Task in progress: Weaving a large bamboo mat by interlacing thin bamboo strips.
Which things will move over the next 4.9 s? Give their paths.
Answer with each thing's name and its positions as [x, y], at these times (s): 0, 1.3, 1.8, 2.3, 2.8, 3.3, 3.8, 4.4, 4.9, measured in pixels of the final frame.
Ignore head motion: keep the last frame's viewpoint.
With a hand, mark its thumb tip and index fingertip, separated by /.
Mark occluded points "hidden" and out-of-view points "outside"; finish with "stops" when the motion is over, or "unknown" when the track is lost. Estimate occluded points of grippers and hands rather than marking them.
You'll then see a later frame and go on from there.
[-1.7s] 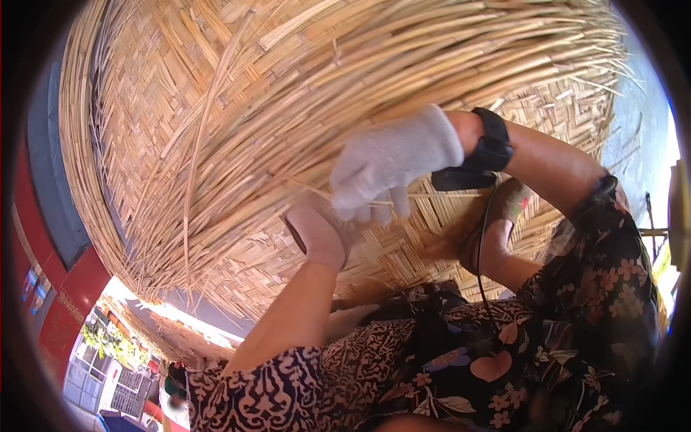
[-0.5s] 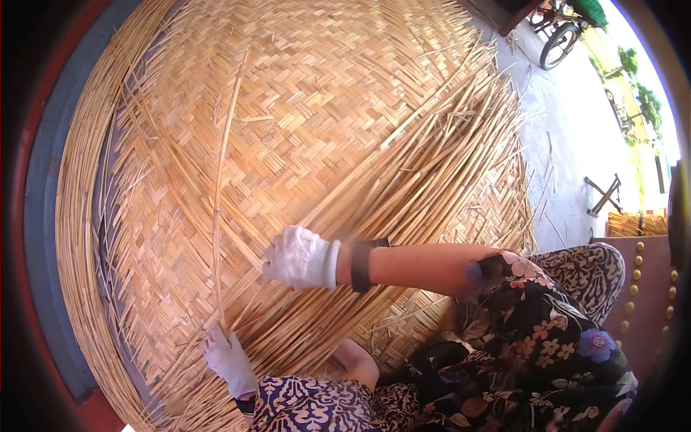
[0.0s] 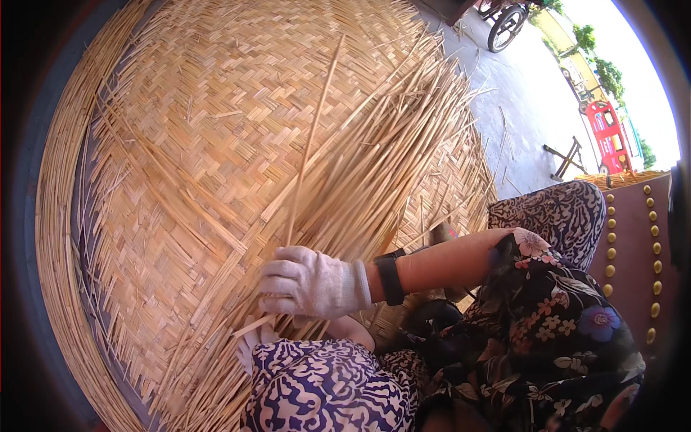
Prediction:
long thin bamboo strip: [356, 272] [276, 215] [255, 218] [235, 241] [235, 261] hidden hidden hidden hidden
left hand: [256, 345]/[236, 336] [179, 315]/[173, 306] [204, 266]/[210, 255] [246, 323]/[266, 319] [404, 431]/[404, 428] outside/[403, 424] outside/[399, 421] outside unknown
right hand: [294, 308]/[274, 298] [377, 49]/[356, 43] [264, 212]/[256, 213] [275, 207]/[270, 202] [297, 198]/[282, 195] [323, 198]/[309, 194] [330, 196]/[317, 192] [335, 201]/[321, 198] [339, 194]/[325, 190]

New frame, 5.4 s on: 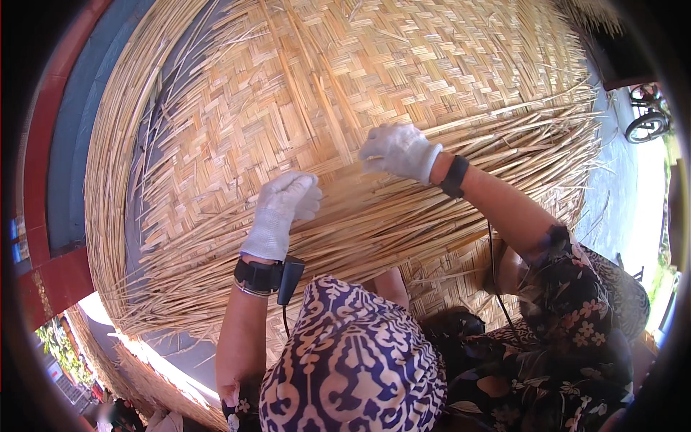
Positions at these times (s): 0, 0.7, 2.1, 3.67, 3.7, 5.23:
long thin bamboo strip: [362, 160] [368, 158] [378, 128] [363, 112] [360, 115] [345, 126]
left hand: [303, 175]/[312, 178] [314, 174]/[330, 172] [302, 146]/[302, 146] [306, 128]/[291, 130] [307, 128]/[292, 129] [248, 156]/[243, 148]
right hand: [367, 157]/[368, 151] [383, 156]/[383, 154] [377, 130]/[377, 128] [370, 76]/[378, 84] [363, 83]/[371, 91] [357, 124]/[357, 119]

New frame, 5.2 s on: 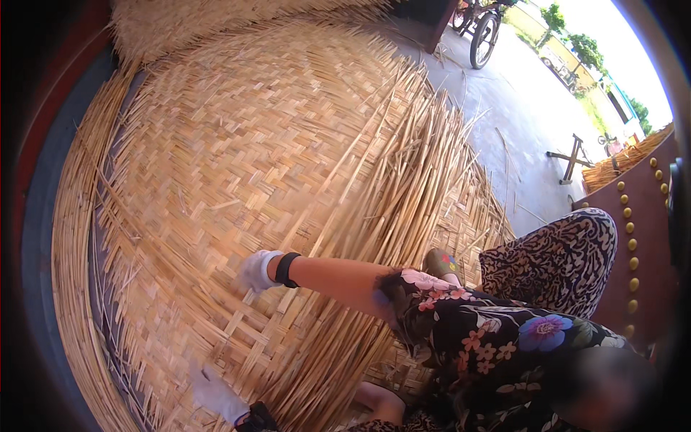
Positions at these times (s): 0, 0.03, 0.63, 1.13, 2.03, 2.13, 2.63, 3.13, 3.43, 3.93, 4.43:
long thin bamboo strip: [246, 302] [246, 303] [247, 297] [252, 300] [271, 303] stops
long thin bamboo strip: hidden hidden hidden hidden hidden hidden [339, 297] [349, 290] [58, 299] [142, 283] [136, 226]
left hand: [200, 371]/[193, 366] [203, 363]/[195, 358] [210, 366]/[206, 368] [220, 354]/[216, 363] [279, 376]/[269, 370] [298, 378]/[286, 371] [297, 388]/[285, 380] [270, 390]/[259, 381] [150, 398]/[165, 376] unknown
right hand: [253, 294]/[250, 287] [253, 295]/[250, 290] [256, 288]/[253, 283] [265, 278]/[268, 268] [330, 300]/[330, 294] [334, 304]/[332, 297] [342, 300]/[342, 295] [338, 393]/[331, 387] [290, 416]/[244, 370] [255, 266]/[259, 253] outside

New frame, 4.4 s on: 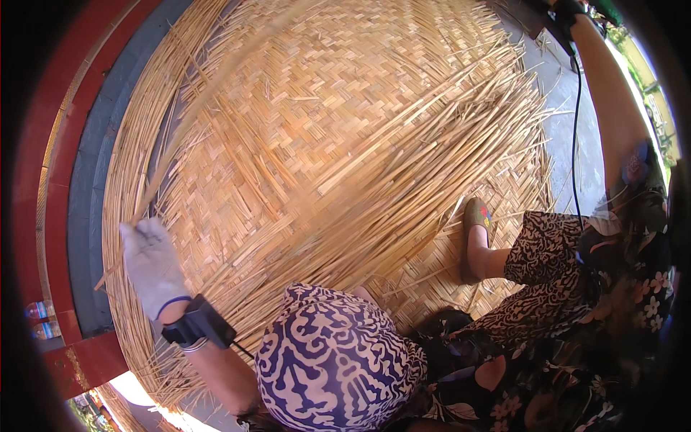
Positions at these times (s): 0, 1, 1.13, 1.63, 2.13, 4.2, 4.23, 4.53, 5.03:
long thin bamboo strip: [243, 52] [286, 169] [286, 169] [285, 172] [286, 179] [291, 154] [289, 157] [280, 150] [261, 177]
left hand: [121, 231]/[131, 221] [251, 177]/[255, 178] [251, 180]/[256, 178] [258, 184]/[258, 182] [250, 194]/[255, 194] [268, 167]/[262, 175] [269, 168]/[262, 175] [263, 163]/[258, 161] [221, 223]/[216, 221]
right hand: outside [304, 173]/[302, 167] [309, 174]/[307, 169] [299, 176]/[305, 165] [300, 192]/[308, 183] [295, 157]/[304, 159] [292, 162]/[301, 163] [285, 171]/[292, 168] [302, 166]/[304, 160]

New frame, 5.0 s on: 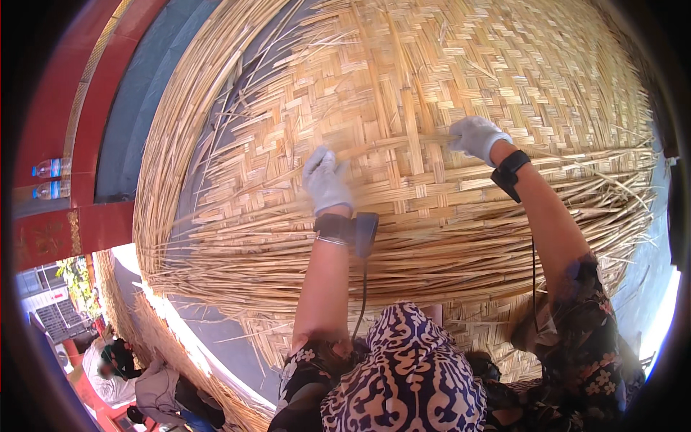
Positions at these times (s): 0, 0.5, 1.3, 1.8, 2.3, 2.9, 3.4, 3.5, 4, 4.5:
long thin bamboo strip: [416, 138] [449, 141] [466, 164] [465, 166] [473, 169] [491, 187] [491, 187] [491, 187] [491, 187] hidden
long thin bamboo strip: hidden hidden hidden hidden hidden hidden [506, 222] [504, 218] [497, 225] [526, 195]
left hand: [325, 154]/[320, 147] [402, 152]/[392, 147] [389, 170]/[375, 167] [365, 182]/[363, 164] [398, 186]/[407, 176] [413, 200]/[417, 178] [398, 228]/[399, 210] [408, 248]/[408, 225] [354, 230]/[348, 222] [182, 258]/[187, 247]
right hand: [451, 145]/[452, 138] [472, 140]/[472, 136] [468, 163]/[474, 159] [467, 162]/[472, 161] [472, 161]/[480, 155] [501, 223]/[503, 220] [506, 237]/[504, 235] [502, 232]/[501, 230] [480, 264]/[481, 262] [600, 238]/[576, 215]

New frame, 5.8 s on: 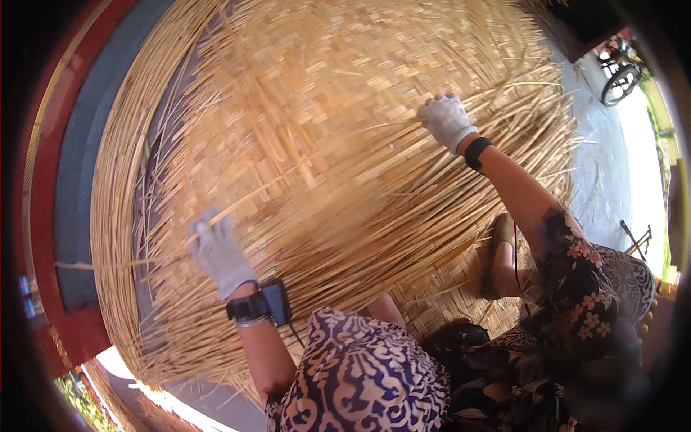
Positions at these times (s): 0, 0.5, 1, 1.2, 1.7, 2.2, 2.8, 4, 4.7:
long thin bamboo strip: [335, 149] [387, 134] [368, 136] [363, 138] [338, 163] [327, 159] [339, 159] [334, 168] [327, 153]
left hand: [212, 229]/[209, 225] [192, 249]/[201, 239] [230, 215]/[237, 214] [264, 194]/[268, 192] [259, 188]/[259, 188] [288, 175]/[289, 171] [291, 177]/[295, 176] [278, 193]/[289, 190] [269, 180]/[258, 181]
right hand: [422, 119]/[417, 119] [449, 100]/[447, 89] [385, 132]/[368, 120] [332, 157]/[321, 148] [320, 169]/[318, 168] [318, 166]/[318, 165] [320, 173]/[320, 166] [314, 184]/[319, 175] [297, 141]/[308, 143]

